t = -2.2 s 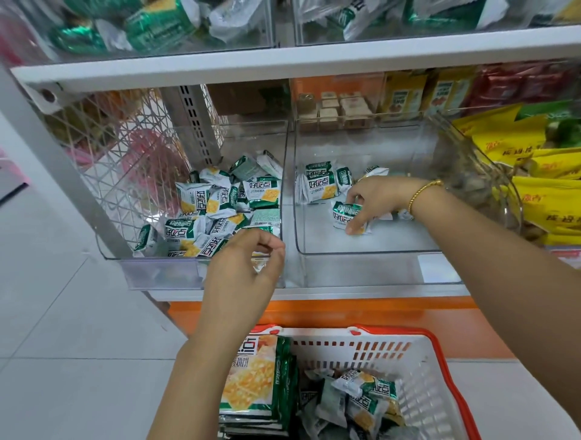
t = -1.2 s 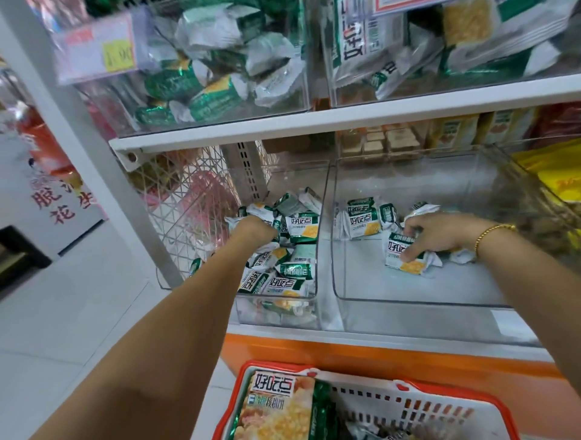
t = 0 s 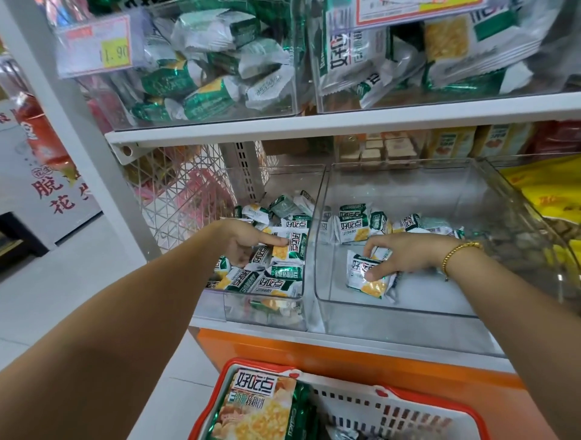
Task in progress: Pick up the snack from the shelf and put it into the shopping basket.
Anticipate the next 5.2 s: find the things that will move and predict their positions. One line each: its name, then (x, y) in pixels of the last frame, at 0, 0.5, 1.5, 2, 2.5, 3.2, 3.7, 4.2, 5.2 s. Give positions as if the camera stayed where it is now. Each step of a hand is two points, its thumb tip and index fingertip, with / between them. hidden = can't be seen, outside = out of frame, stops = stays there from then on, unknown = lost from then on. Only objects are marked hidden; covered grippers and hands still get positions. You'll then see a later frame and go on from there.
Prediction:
bunch of green and white cracker packets: (370, 272) (383, 254) outside outside outside hidden hidden hidden hidden
bunch of green and white cracker packets: (285, 245) (274, 242) (216, 294) outside outside hidden hidden hidden hidden
bunch of green and white cracker packets: (354, 228) (354, 228) (354, 228) (354, 228) (354, 228) (354, 228) (366, 232) (353, 237) (355, 229)
bunch of green and white cracker packets: hidden hidden hidden hidden hidden (301, 209) (301, 209) (304, 208) (291, 223)
left hand: (291, 244)/(274, 247) (275, 240)/(255, 245) (216, 293)/(213, 302) outside outside (325, 261)/(309, 241) (318, 272)/(313, 258) (304, 194)/(290, 206) (305, 213)/(285, 224)
right hand: (363, 279)/(364, 261) (375, 257)/(375, 239) outside/(415, 404) outside outside (381, 236)/(385, 231) (379, 247)/(361, 212) (357, 253)/(349, 215) (354, 250)/(354, 216)

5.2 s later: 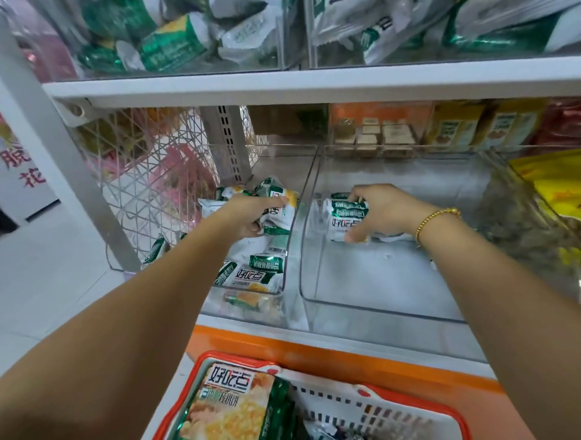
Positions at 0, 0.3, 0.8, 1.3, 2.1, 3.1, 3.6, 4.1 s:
bunch of green and white cracker packets: (347, 219) (376, 193) outside outside hidden hidden hidden hidden
bunch of green and white cracker packets: (277, 209) (238, 202) outside outside hidden hidden hidden hidden
bunch of green and white cracker packets: (451, 252) (451, 252) (451, 252) (451, 252) (451, 252) (414, 251) (389, 224) (387, 243)
bunch of green and white cracker packets: hidden hidden (216, 217) (216, 217) (216, 217) (234, 201) (239, 203) (234, 198)
left hand: (293, 198)/(270, 209) (240, 188)/(236, 204) outside outside (301, 240)/(299, 214) (234, 200)/(233, 185) (247, 194)/(232, 199) (244, 186)/(225, 184)
right hand: (345, 241)/(347, 204) (367, 218)/(375, 165) outside outside (407, 230)/(424, 195) (393, 259)/(407, 239) (369, 222)/(392, 210) (375, 234)/(388, 207)

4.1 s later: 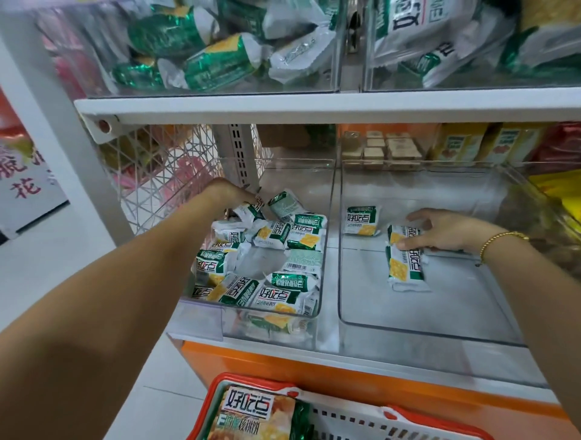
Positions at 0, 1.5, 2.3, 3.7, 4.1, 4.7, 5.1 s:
bunch of green and white cracker packets: (406, 258) (389, 301) outside hidden hidden hidden hidden
bunch of green and white cracker packets: (247, 212) (269, 232) outside hidden hidden hidden hidden
bunch of green and white cracker packets: (361, 220) (361, 220) (361, 220) (361, 220) (361, 219) (372, 223) (434, 221)
left hand: (259, 200)/(239, 197) (288, 257)/(269, 234) outside (270, 304)/(273, 268) (289, 324)/(307, 262) (277, 318)/(303, 273) (283, 319)/(302, 260)
right hand: (394, 249)/(404, 221) (382, 303)/(381, 295) outside/(449, 422) (364, 238)/(373, 221) (365, 231)/(371, 201) (373, 232)/(388, 217) (416, 228)/(433, 227)

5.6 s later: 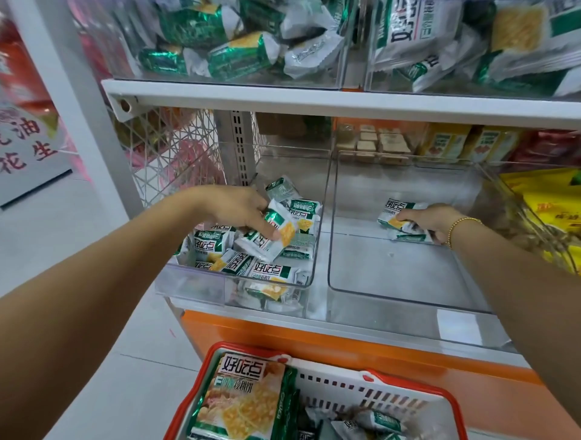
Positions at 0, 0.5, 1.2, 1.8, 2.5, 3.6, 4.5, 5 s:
bunch of green and white cracker packets: (402, 219) (391, 221) (406, 185) outside hidden hidden hidden hidden
bunch of green and white cracker packets: (270, 233) (267, 268) (284, 255) outside hidden hidden hidden hidden
bunch of green and white cracker packets: hidden hidden hidden hidden hidden (247, 261) (212, 231) (177, 222)
bunch of green and white cracker packets: hidden hidden hidden hidden (296, 247) (296, 247) (283, 265) (277, 272)
left hand: (282, 237)/(270, 228) (275, 273)/(284, 247) (315, 269)/(293, 229) (353, 439)/outside (309, 286)/(281, 296) (259, 255)/(234, 257) (235, 228)/(215, 201) (204, 217)/(173, 210)
right hand: (393, 218)/(409, 227) (385, 225)/(407, 216) (399, 196)/(435, 163) outside (388, 271)/(420, 291) (282, 253)/(293, 226) (283, 277)/(291, 258) (264, 279)/(280, 274)

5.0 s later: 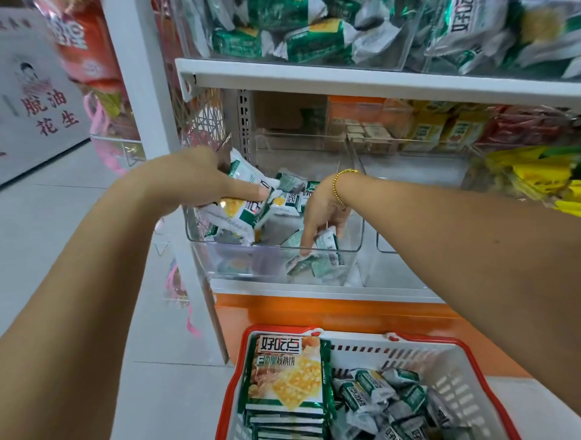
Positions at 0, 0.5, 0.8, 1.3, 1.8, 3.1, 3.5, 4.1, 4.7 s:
bunch of green and white cracker packets: (240, 200) (333, 358) (402, 420) outside hidden hidden hidden hidden hidden
bunch of green and white cracker packets: (315, 249) (381, 170) (474, 349) (459, 421) hidden hidden hidden hidden hidden
bunch of green and white cracker packets: hidden (249, 225) (249, 225) (249, 225) (249, 225) (254, 229) (268, 228) (263, 232) (235, 212)
bunch of green and white cracker packets: hidden (320, 202) (320, 202) (320, 202) (320, 202) (309, 208) (306, 218) (300, 234) (277, 234)
left hand: (267, 194)/(233, 189) (371, 374)/(327, 338) (430, 421)/(400, 402) outside/(418, 429) (263, 206)/(252, 216) (251, 233)/(240, 221) (277, 230)/(266, 210) (275, 235)/(249, 211) (253, 216)/(218, 197)
right hand: (305, 255)/(312, 252) (369, 186)/(384, 161) (460, 357)/(482, 345) (446, 358)/(470, 375) (317, 180)/(333, 181) (314, 192)/(318, 191) unknown

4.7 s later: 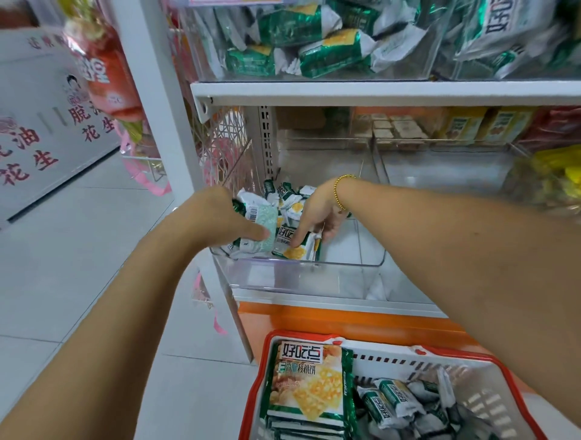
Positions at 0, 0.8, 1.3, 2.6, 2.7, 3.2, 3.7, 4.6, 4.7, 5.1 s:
bunch of green and white cracker packets: (254, 225) (384, 397) (469, 439) hidden hidden hidden hidden hidden hidden hidden
bunch of green and white cracker packets: (297, 243) (461, 343) outside hidden hidden hidden hidden hidden hidden hidden
bunch of green and white cracker packets: (277, 191) (277, 191) (277, 191) (277, 191) (277, 191) (290, 200) (288, 203) (265, 170) (248, 184) (248, 262)
bunch of green and white cracker packets: hidden (308, 206) (308, 206) (308, 206) (307, 203) (311, 218) (307, 239) (278, 248) (272, 247) (281, 233)
left hand: (271, 231)/(237, 210) (415, 416)/(378, 370) (462, 427)/(441, 430) (283, 204)/(272, 215) (275, 197)/(262, 201) (297, 208)/(271, 187) (285, 222)/(274, 188) (270, 188)/(248, 152) (257, 203)/(235, 166) (262, 282)/(249, 238)
right hand: (291, 246)/(301, 242) (459, 351)/(460, 316) outside (308, 193)/(309, 188) (305, 185)/(312, 191) (307, 216)/(312, 210) (311, 229)/(314, 225) (271, 245)/(282, 248) (265, 250)/(280, 254) (268, 237)/(284, 233)

